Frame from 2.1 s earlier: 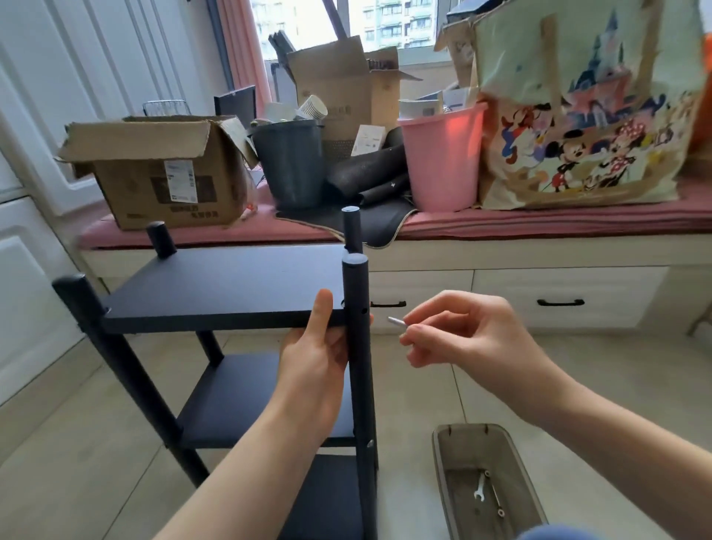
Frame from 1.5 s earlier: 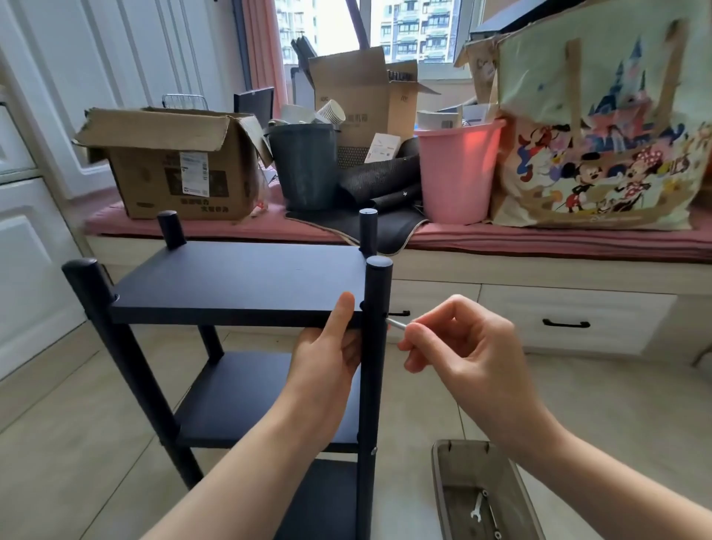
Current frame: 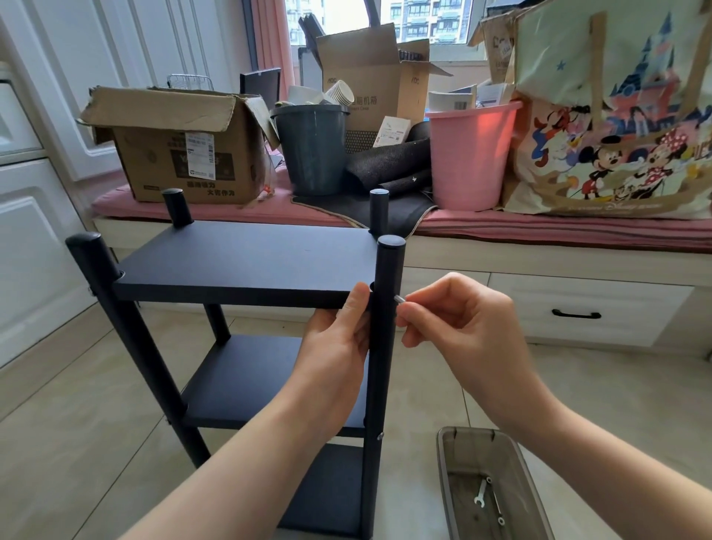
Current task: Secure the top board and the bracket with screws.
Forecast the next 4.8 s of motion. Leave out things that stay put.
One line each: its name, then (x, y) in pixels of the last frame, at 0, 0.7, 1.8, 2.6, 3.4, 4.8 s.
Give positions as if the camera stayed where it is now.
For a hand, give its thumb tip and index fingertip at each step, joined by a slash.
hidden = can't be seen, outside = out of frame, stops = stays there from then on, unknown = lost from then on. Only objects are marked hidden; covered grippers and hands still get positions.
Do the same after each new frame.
left hand: (359, 286)/(381, 290) (359, 288)/(376, 291) (360, 288)/(378, 291) (359, 282)/(376, 286) (352, 269)/(371, 270) (354, 289)/(375, 290)
right hand: (401, 308)/(408, 308) (393, 310)/(403, 305) (395, 303)/(402, 301) (393, 301)/(391, 293) (374, 290)/(363, 256) (378, 308)/(363, 276)

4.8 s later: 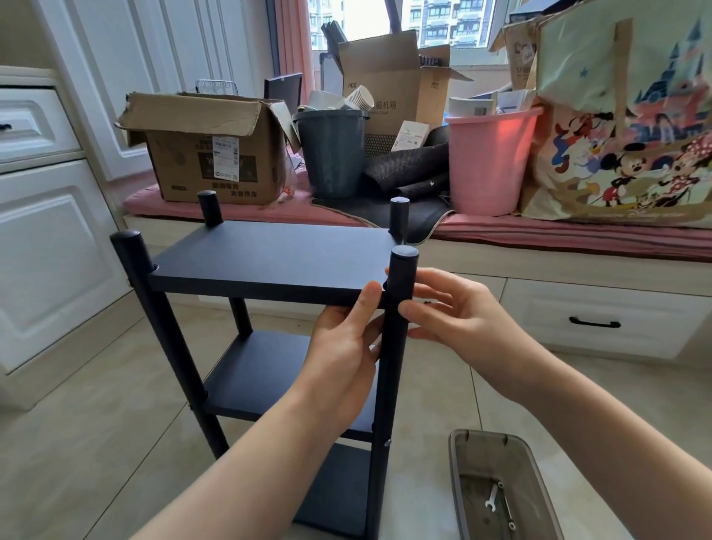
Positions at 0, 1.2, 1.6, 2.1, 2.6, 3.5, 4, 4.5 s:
black three-tier shelf rack: (287, 365) (292, 365) (296, 365) (293, 369) (290, 370) (289, 372) (296, 367) (305, 359)
left hand: (377, 289)/(397, 291) (405, 318)/(404, 303) (410, 327)/(403, 301) (412, 318)/(384, 296) (409, 321)/(346, 342) (407, 315)/(399, 277) (404, 318)/(394, 280) (409, 305)/(398, 274)
right hand: (399, 307)/(386, 277) (401, 320)/(391, 284) (405, 313)/(394, 282) (387, 271)/(370, 298) (381, 278)/(375, 298) (385, 261)/(359, 279) (383, 270)/(369, 284) (425, 290)/(410, 299)

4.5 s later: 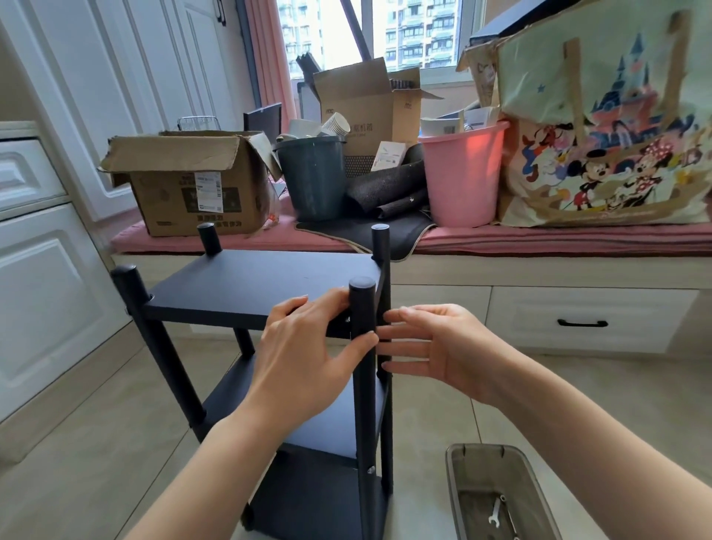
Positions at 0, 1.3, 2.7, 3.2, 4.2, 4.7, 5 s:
black three-tier shelf rack: (278, 392) (356, 377) (364, 372) (358, 379) (309, 371) (248, 386) (160, 433)
left hand: (377, 330)/(366, 300) (407, 302)/(386, 288) (406, 305)/(384, 289) (407, 305)/(390, 288) (401, 286)/(387, 272) (223, 249)/(215, 231) (66, 305)/(55, 286)
right hand: (396, 312)/(384, 321) (506, 535)/(496, 522) (494, 492)/(485, 490) (492, 480)/(490, 484) (397, 348)/(389, 367) (296, 310)/(301, 320) (205, 338)/(215, 343)

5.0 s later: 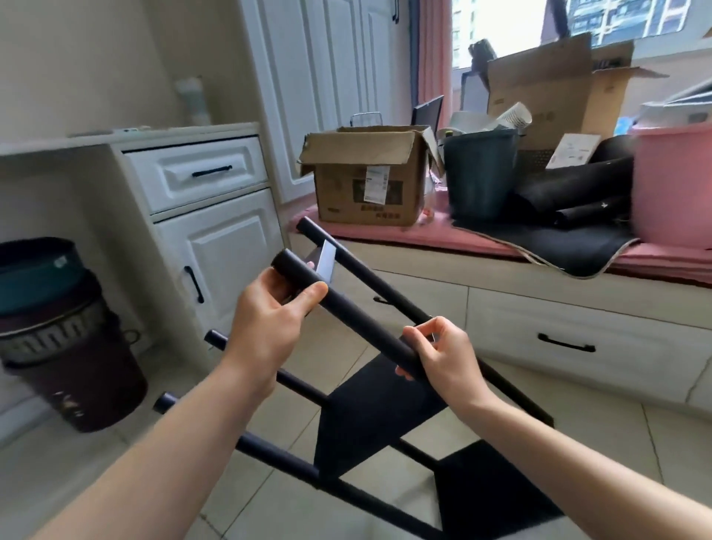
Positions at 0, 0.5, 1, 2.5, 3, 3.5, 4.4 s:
black three-tier shelf rack: (373, 410) (349, 445) (395, 458) (399, 429) (410, 437) (408, 434) (392, 426)
silver screw: hidden hidden hidden (308, 482) (304, 509) (305, 514) (306, 490)
left hand: (322, 282)/(315, 265) (247, 380)/(242, 359) (286, 469)/(283, 458) (313, 485)/(329, 431) (312, 503)/(300, 460) (307, 521)/(308, 469) (310, 508)/(306, 397)
right hand: (405, 330)/(412, 337) (351, 375)/(359, 377) (374, 420)/(381, 419) (331, 450)/(329, 457) (330, 472)/(329, 479) stops

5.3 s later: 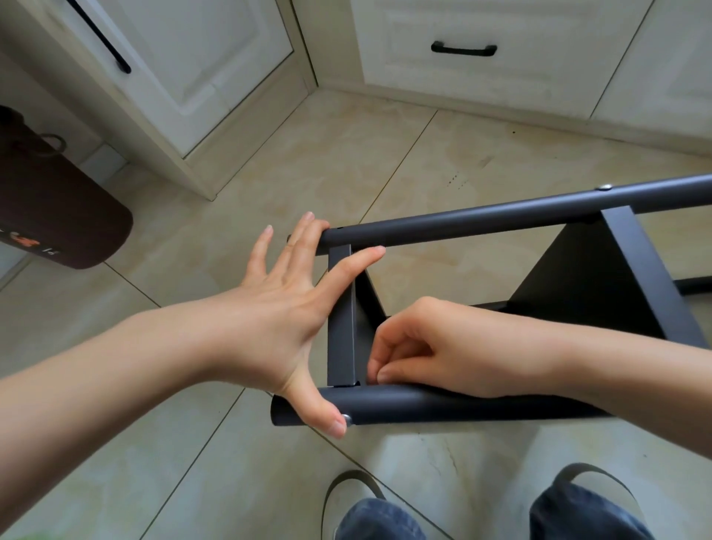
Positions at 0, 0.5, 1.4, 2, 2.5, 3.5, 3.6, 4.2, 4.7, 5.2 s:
silver screw: (346, 420) (348, 422) (356, 429) (358, 427) (359, 424) (357, 433) stops
small metal nut: hidden (373, 363) (367, 384) hidden hidden hidden (365, 402) (366, 401) (365, 403) hidden
left hand: (349, 443)/(385, 241) (348, 444)/(401, 275) (353, 453)/(383, 237) (355, 451)/(389, 241) (350, 457)/(389, 240) (350, 459)/(394, 263) (349, 460)/(395, 260) (350, 459)/(397, 264) (349, 461)/(399, 267) (350, 462)/(397, 270)
right hand: (372, 372)/(365, 381) (372, 355)/(373, 366) (366, 383)/(365, 392) (362, 384)/(369, 387) (360, 389)/(371, 391) (356, 392)/(378, 401) (352, 394)/(365, 402) (362, 384)/(373, 393) (363, 389)/(373, 394) (357, 389)/(370, 399)

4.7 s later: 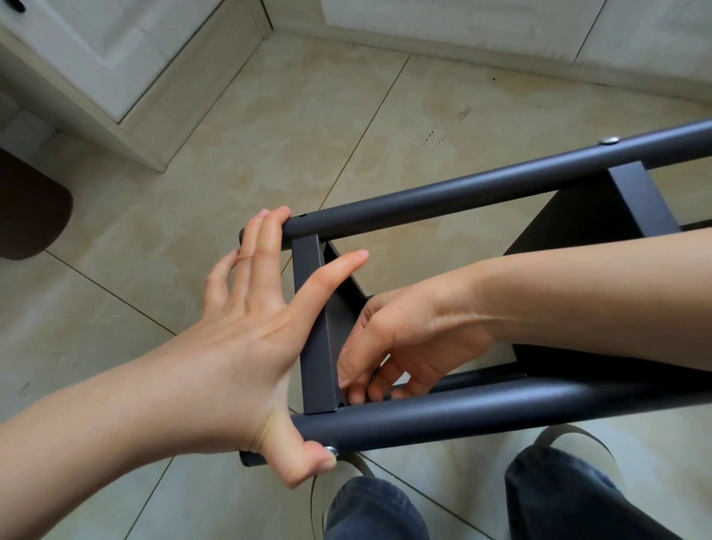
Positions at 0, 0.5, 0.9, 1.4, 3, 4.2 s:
black three-tier shelf rack: (585, 287) (586, 287) (585, 287) (591, 292) (593, 283) (634, 316)
silver screw: (332, 452) (332, 451) (332, 451) (332, 451) (331, 443) (332, 437)
left hand: (324, 486)/(371, 249) (325, 486)/(369, 252) (325, 487)/(372, 252) (321, 488)/(369, 259) (324, 452)/(322, 230) (356, 449)/(296, 269)
right hand: (339, 389)/(350, 397) (333, 388)/(347, 400) (336, 388)/(348, 400) (334, 382)/(348, 401) (333, 382)/(350, 399) (438, 201)/(440, 188)

